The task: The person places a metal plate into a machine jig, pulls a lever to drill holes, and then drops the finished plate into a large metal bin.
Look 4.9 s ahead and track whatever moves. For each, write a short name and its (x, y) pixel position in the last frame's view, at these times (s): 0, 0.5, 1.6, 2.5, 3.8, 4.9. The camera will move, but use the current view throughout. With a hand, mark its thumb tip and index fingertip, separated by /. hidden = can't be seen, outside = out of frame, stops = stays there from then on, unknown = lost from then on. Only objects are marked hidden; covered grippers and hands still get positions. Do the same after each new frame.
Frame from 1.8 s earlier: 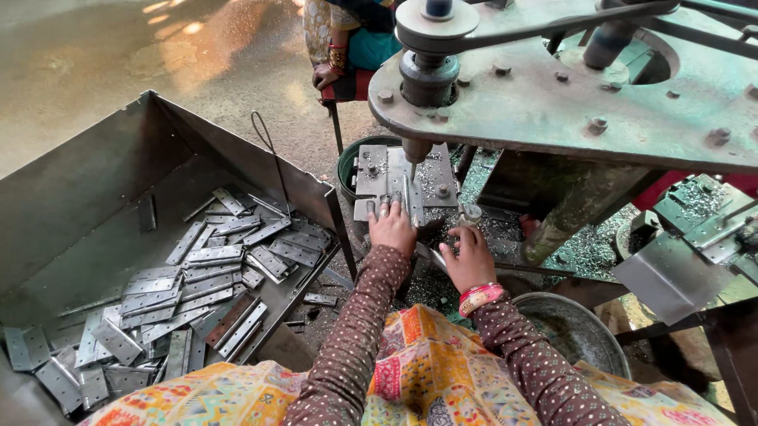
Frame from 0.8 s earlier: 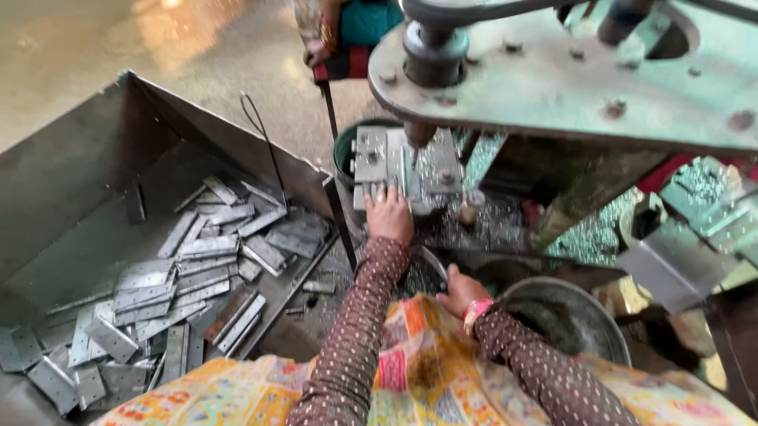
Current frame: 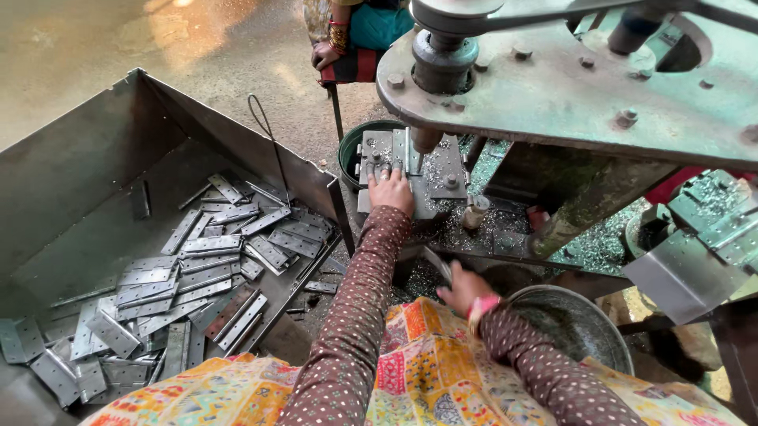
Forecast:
metal drill press lever: (438, 264) (436, 241) (431, 243) (434, 247) (436, 261) (435, 268)
steel hinge plate: hidden hidden (295, 172) (408, 191) (406, 169) (405, 161)
left hand: (404, 187)/(402, 183) (313, 214)/(296, 208) (290, 177)/(282, 183) (406, 211)/(399, 199) (404, 213)/(400, 207) (399, 189)/(398, 182)
right hand: (439, 291)/(455, 276) (449, 243)/(462, 228) (440, 244)/(451, 230) (437, 263)/(453, 247) (440, 298)/(453, 282) (439, 287)/(454, 278)

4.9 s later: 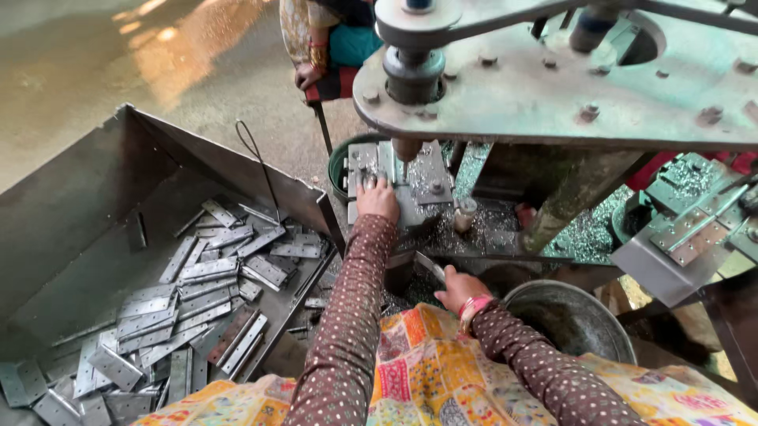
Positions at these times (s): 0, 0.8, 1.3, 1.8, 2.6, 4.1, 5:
metal drill press lever: (431, 267) (434, 251) (436, 250) (433, 264) (429, 264) (427, 247) (422, 243)
steel hinge plate: (392, 164) (387, 183) (404, 199) (401, 190) (394, 181) (393, 154) (393, 154)
left hand: (388, 192)/(387, 186) (402, 192)/(390, 178) (407, 220)/(398, 206) (400, 213)/(394, 201) (395, 209)/(390, 203) (317, 217)/(304, 213) (278, 259)/(273, 250)
right hand: (436, 287)/(451, 276) (443, 228)/(454, 222) (442, 227)/(453, 222) (438, 294)/(452, 277) (433, 290)/(447, 276) (440, 257)/(451, 241) (433, 248)/(443, 231)

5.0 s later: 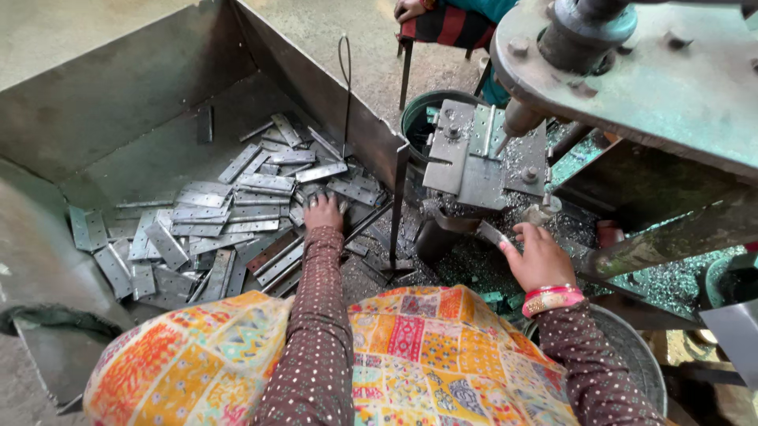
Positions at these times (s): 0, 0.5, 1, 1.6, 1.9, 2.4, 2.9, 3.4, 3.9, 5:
metal drill press lever: (493, 234) (495, 237) (497, 236) (496, 236) (495, 235) (493, 238) (500, 235) (493, 264) (498, 251) (491, 249)
steel hinge plate: (324, 204) (327, 210) (317, 206) (328, 203) (330, 206) (425, 136) (486, 192) (485, 173) (486, 174) (489, 146)
left hand: (335, 206)/(332, 195) (351, 228)/(321, 209) (333, 225)/(321, 217) (338, 210)/(326, 199) (334, 220)/(331, 213) (412, 165)/(412, 148) (482, 218)/(472, 197) (476, 190)/(470, 182) (472, 202)/(471, 192) (471, 180)/(473, 165)
right hand: (504, 244)/(519, 229) (505, 246)/(520, 232) (506, 243)/(522, 231) (505, 242)/(519, 229) (505, 243)/(519, 232) (501, 244)/(514, 233) (498, 243)/(512, 232) (490, 292)/(507, 280) (493, 273)/(515, 264) (487, 274)/(508, 267)

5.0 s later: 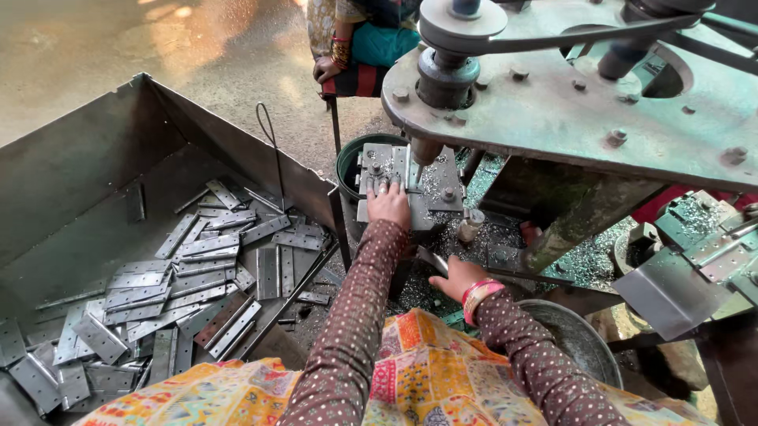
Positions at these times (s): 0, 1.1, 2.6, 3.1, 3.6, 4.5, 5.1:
steel hinge plate: (407, 169) (407, 188) (407, 187) (409, 173) (408, 167) stops
steel hinge plate: (275, 272) (275, 272) (275, 272) (275, 272) (275, 272) (276, 259) (260, 263)
left hand: (401, 201)/(401, 188) (417, 186)/(407, 187) (406, 213)/(402, 211) (408, 208)/(405, 201) (409, 206)/(405, 204) (284, 272)/(268, 261) (278, 274)/(243, 266)
right hand: (436, 286)/(454, 275) (453, 238)/(465, 228) (434, 294)/(452, 278) (434, 290)/(452, 279) (436, 287)/(453, 278) (447, 252)/(458, 240) (447, 255)/(455, 244)

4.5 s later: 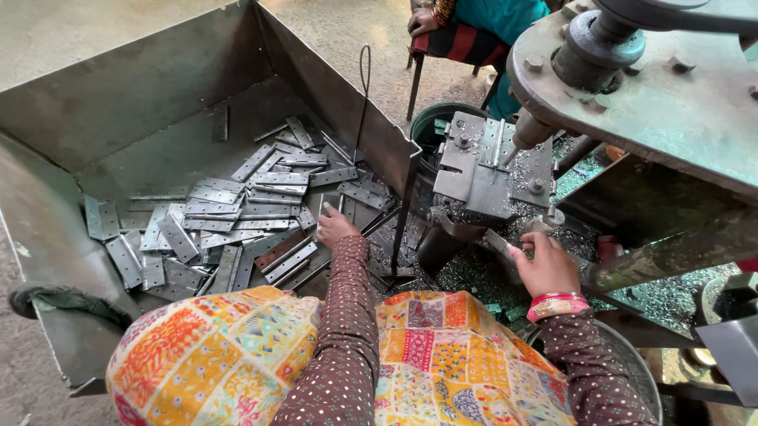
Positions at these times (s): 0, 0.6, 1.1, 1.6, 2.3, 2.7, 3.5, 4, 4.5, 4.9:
metal drill press lever: (499, 244) (497, 245) (493, 247) (501, 246) (490, 274) (491, 273) (487, 266) (488, 270) (503, 254) (504, 254)
steel hinge plate: (335, 209) (320, 208) (345, 168) (489, 204) (492, 188) (493, 173) (493, 164) (496, 155) (494, 198) (453, 182)
left hand: (337, 224)/(325, 209) (332, 224)/(302, 207) (349, 170)/(333, 161) (492, 218)/(476, 195) (482, 203)/(478, 190) (483, 195)/(477, 188) (476, 195)/(478, 179) (480, 178)/(481, 169) (478, 210)/(480, 204) (472, 205)/(484, 187)
right hand: (513, 250)/(527, 240) (512, 252)/(522, 244) (504, 253)/(514, 246) (503, 252)/(514, 245) (487, 301)/(505, 288) (490, 292)/(505, 288) (487, 289)/(504, 282) (485, 290)/(505, 283) (522, 236)/(540, 229) (520, 238)/(539, 231)

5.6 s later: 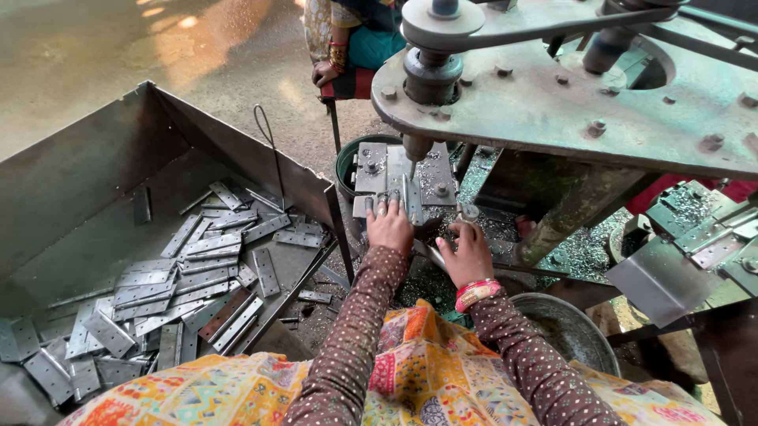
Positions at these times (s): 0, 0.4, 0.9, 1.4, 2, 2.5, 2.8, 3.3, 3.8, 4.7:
metal drill press lever: (434, 254) (434, 270) (435, 274) (434, 274) (435, 268) (432, 266) (431, 262) (441, 260) (431, 256) (427, 257)
steel hinge plate: (404, 200) (406, 195) (404, 184) (402, 170) (399, 167) stops
steel hinge plate: (267, 272) (267, 272) (267, 272) (267, 272) (267, 272) (267, 272) (267, 272) (267, 272) (256, 267) (357, 189)
left hand: (404, 217)/(399, 209) (402, 219)/(399, 208) (402, 218)/(398, 210) (400, 208)/(398, 200) (402, 203)/(398, 201) (395, 194)/(393, 195) (398, 198)/(394, 201) (326, 225)/(313, 217) (265, 272)/(252, 265) (352, 197)/(344, 185)
right hand: (440, 241)/(455, 228) (435, 302)/(449, 285) (438, 298)/(451, 292) (435, 300)/(449, 290) (437, 294)/(453, 279) (434, 290)/(451, 280) (433, 289)/(450, 275) (444, 284)/(463, 269) (437, 273)/(454, 261) (431, 276)/(447, 265)

